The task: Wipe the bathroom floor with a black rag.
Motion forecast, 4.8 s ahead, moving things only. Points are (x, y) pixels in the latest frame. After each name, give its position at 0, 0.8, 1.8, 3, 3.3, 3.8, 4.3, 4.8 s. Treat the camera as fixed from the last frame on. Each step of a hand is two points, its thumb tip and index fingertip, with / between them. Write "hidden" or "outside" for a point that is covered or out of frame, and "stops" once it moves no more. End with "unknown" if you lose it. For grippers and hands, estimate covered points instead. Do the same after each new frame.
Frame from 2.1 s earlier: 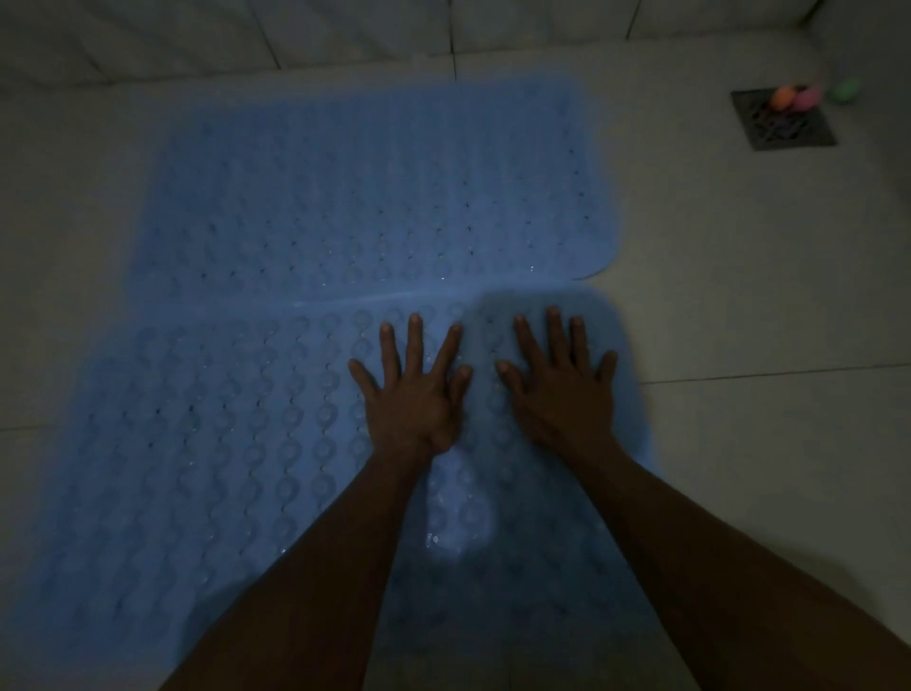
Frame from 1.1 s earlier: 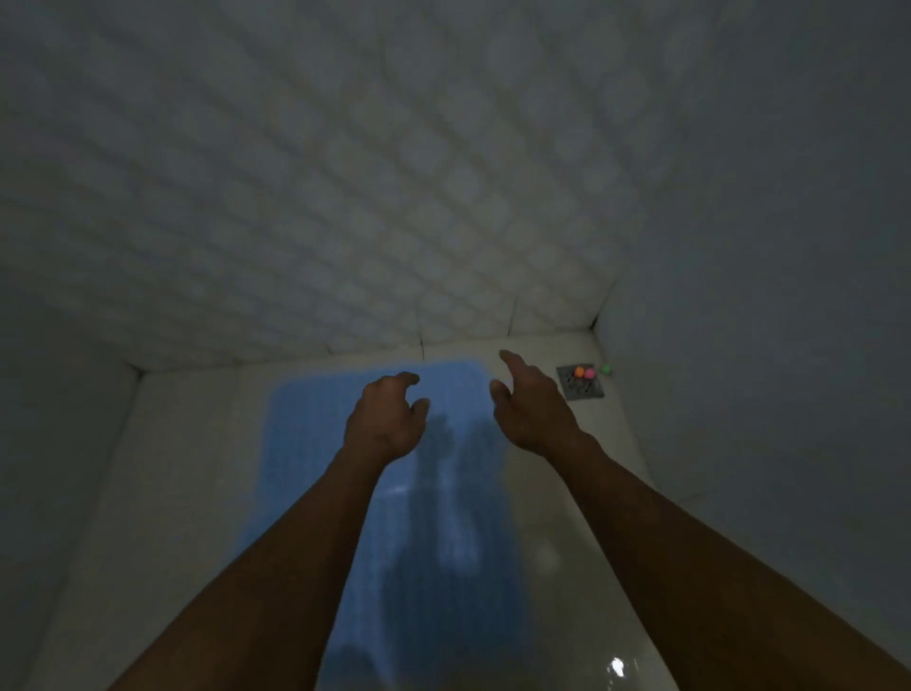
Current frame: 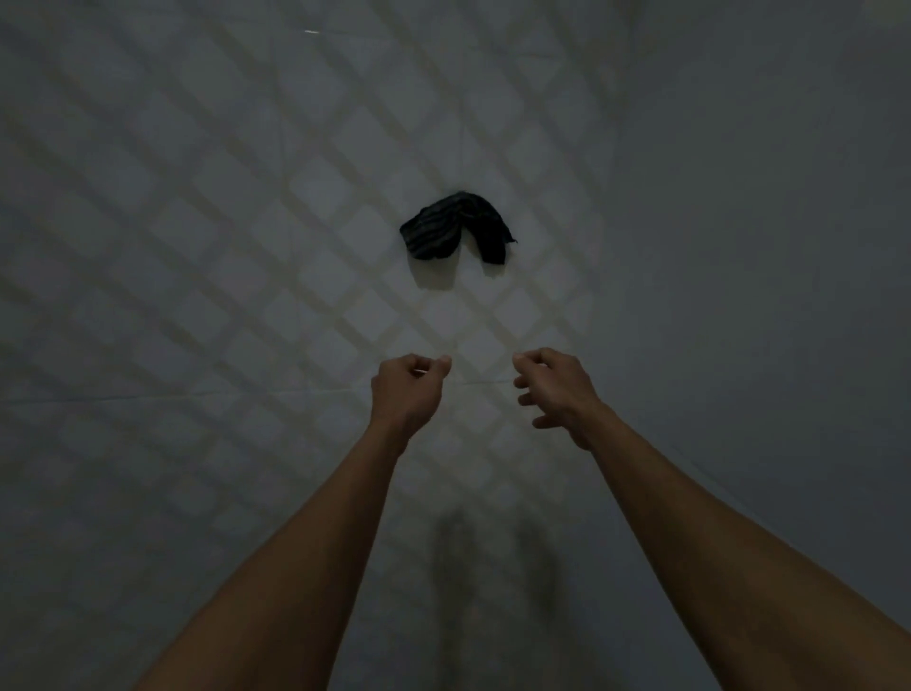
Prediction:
black striped rag: (461, 219) (465, 205) (462, 233) (469, 582) (448, 621) outside outside outside
left hand: (449, 352)/(443, 372) (440, 223)/(423, 206) (433, 235)/(438, 244) (451, 580)/(432, 590) (434, 619)/(422, 637) outside outside outside
right hand: (518, 352)/(515, 363) (482, 234)/(494, 210) (480, 243)/(474, 239) (486, 583)/(500, 586) (480, 642)/(481, 629) outside outside outside

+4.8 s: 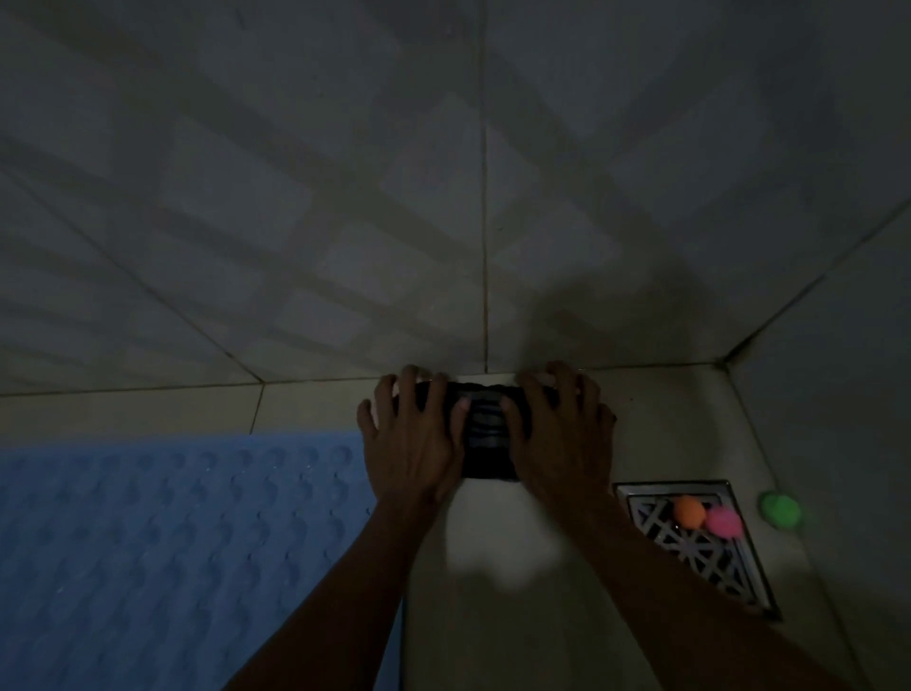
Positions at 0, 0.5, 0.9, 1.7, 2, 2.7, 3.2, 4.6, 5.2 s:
black striped rag: (485, 427) (483, 422) (483, 417) (488, 476) (489, 509) (495, 625) outside outside outside
left hand: (460, 401)/(439, 386) (465, 403)/(450, 380) (464, 402)/(448, 377) (471, 462)/(447, 426) (471, 502)/(444, 461) (471, 616)/(445, 559) outside outside outside
right hand: (511, 403)/(526, 387) (501, 410)/(519, 387) (502, 404)/(515, 380) (504, 468)/(519, 424) (506, 503)/(522, 454) (516, 622)/(532, 552) outside outside outside

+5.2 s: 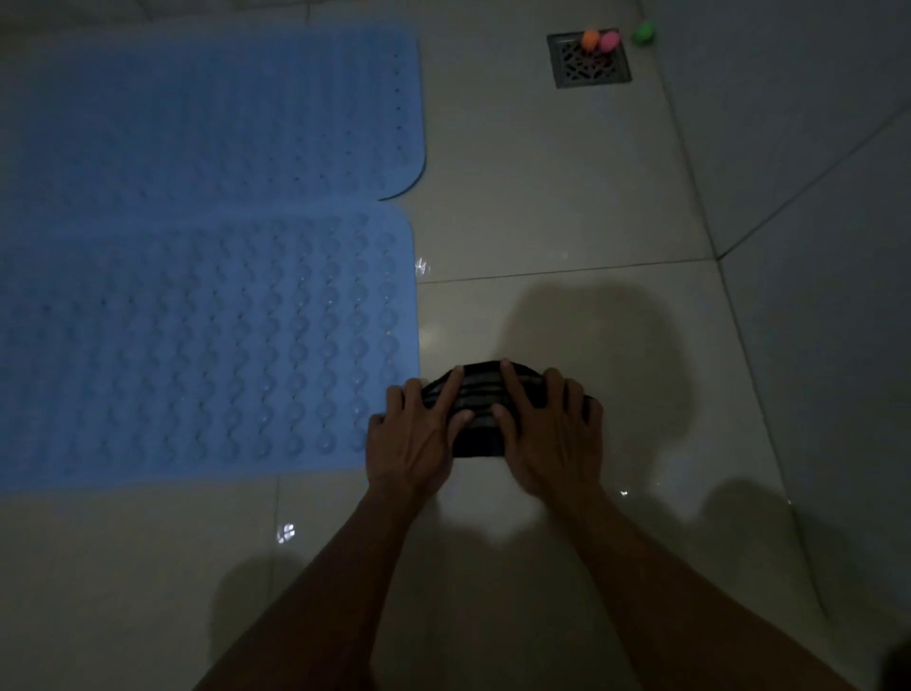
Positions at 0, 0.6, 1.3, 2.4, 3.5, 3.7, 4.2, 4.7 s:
black striped rag: (481, 407) (465, 493) (411, 557) (165, 585) outside outside outside outside
left hand: (464, 408)/(450, 363) (448, 501)/(428, 452) (388, 571)/(356, 526) (135, 609)/(122, 579) outside outside outside outside
right hand: (503, 407)/(515, 365) (488, 487)/(497, 440) (433, 533)/(423, 484) (169, 548)/(153, 514) outside outside outside outside

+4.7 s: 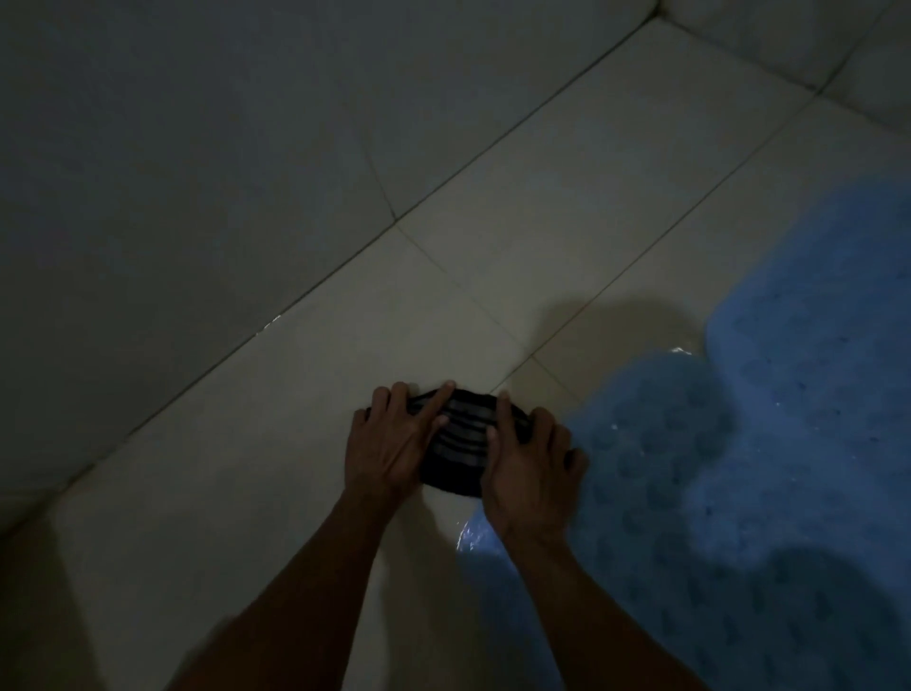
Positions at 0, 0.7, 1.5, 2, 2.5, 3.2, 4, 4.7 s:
black striped rag: (463, 442) (542, 366) (617, 306) (685, 263) (745, 214) (759, 201) (842, 157) outside
left hand: (439, 412)/(443, 377) (523, 337)/(528, 313) (604, 278)/(619, 255) (669, 233)/(666, 225) (740, 182)/(731, 173) (752, 169)/(733, 162) (829, 128)/(822, 117) outside
right hand: (499, 438)/(512, 404) (577, 365)/(595, 342) (662, 305)/(695, 297) (736, 258)/(761, 249) (795, 212)/(814, 205) (796, 204)/(833, 195) (895, 146)/outside outside

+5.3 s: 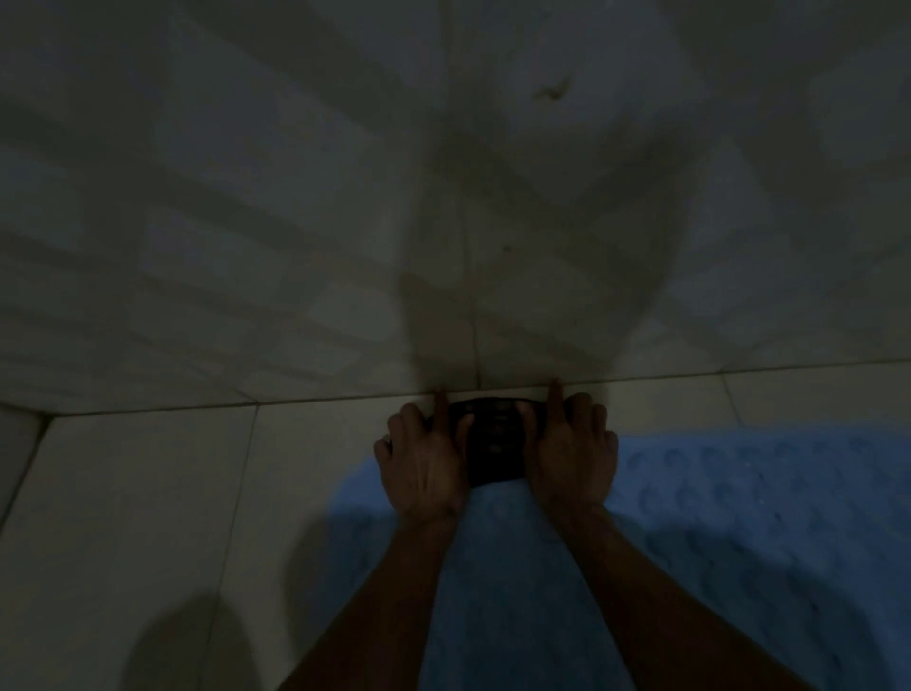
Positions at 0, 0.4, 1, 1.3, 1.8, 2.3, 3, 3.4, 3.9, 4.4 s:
black striped rag: (495, 440) (562, 423) (645, 423) (666, 424) (674, 426) (700, 415) (833, 410) outside outside outside
left hand: (463, 423)/(436, 403) (532, 398)/(497, 403) (622, 397)/(586, 385) (637, 404)/(601, 391) (634, 393)/(596, 414) (663, 383)/(625, 399) (803, 378)/(753, 391) (888, 368)/(835, 376) outside outside
right hand: (528, 406)/(559, 398) (596, 389)/(622, 403) (689, 391)/(705, 388) (707, 392)/(725, 390) (723, 390)/(733, 410) (744, 376)/(756, 396) (888, 376)/(892, 392) outside outside outside

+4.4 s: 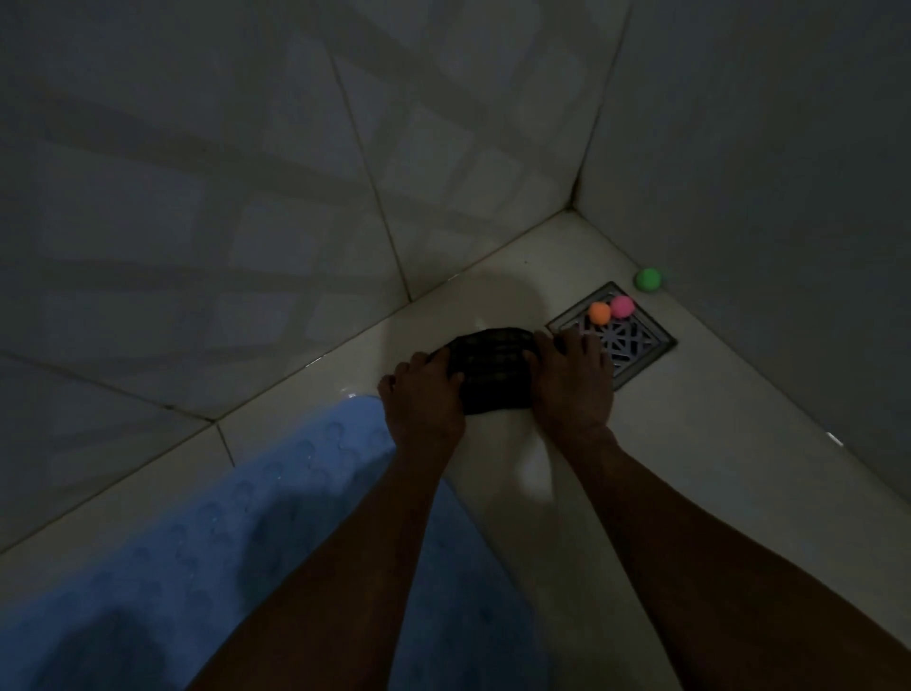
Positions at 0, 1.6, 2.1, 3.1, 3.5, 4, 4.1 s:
black striped rag: (494, 369) (443, 387) (425, 339) hidden hidden hidden hidden
left hand: (453, 368)/(446, 349) (403, 327)/(435, 354) (397, 288)/(414, 320) unknown
right hand: (534, 356)/(544, 349) (474, 339)/(467, 364) (446, 264)/(459, 324) unknown

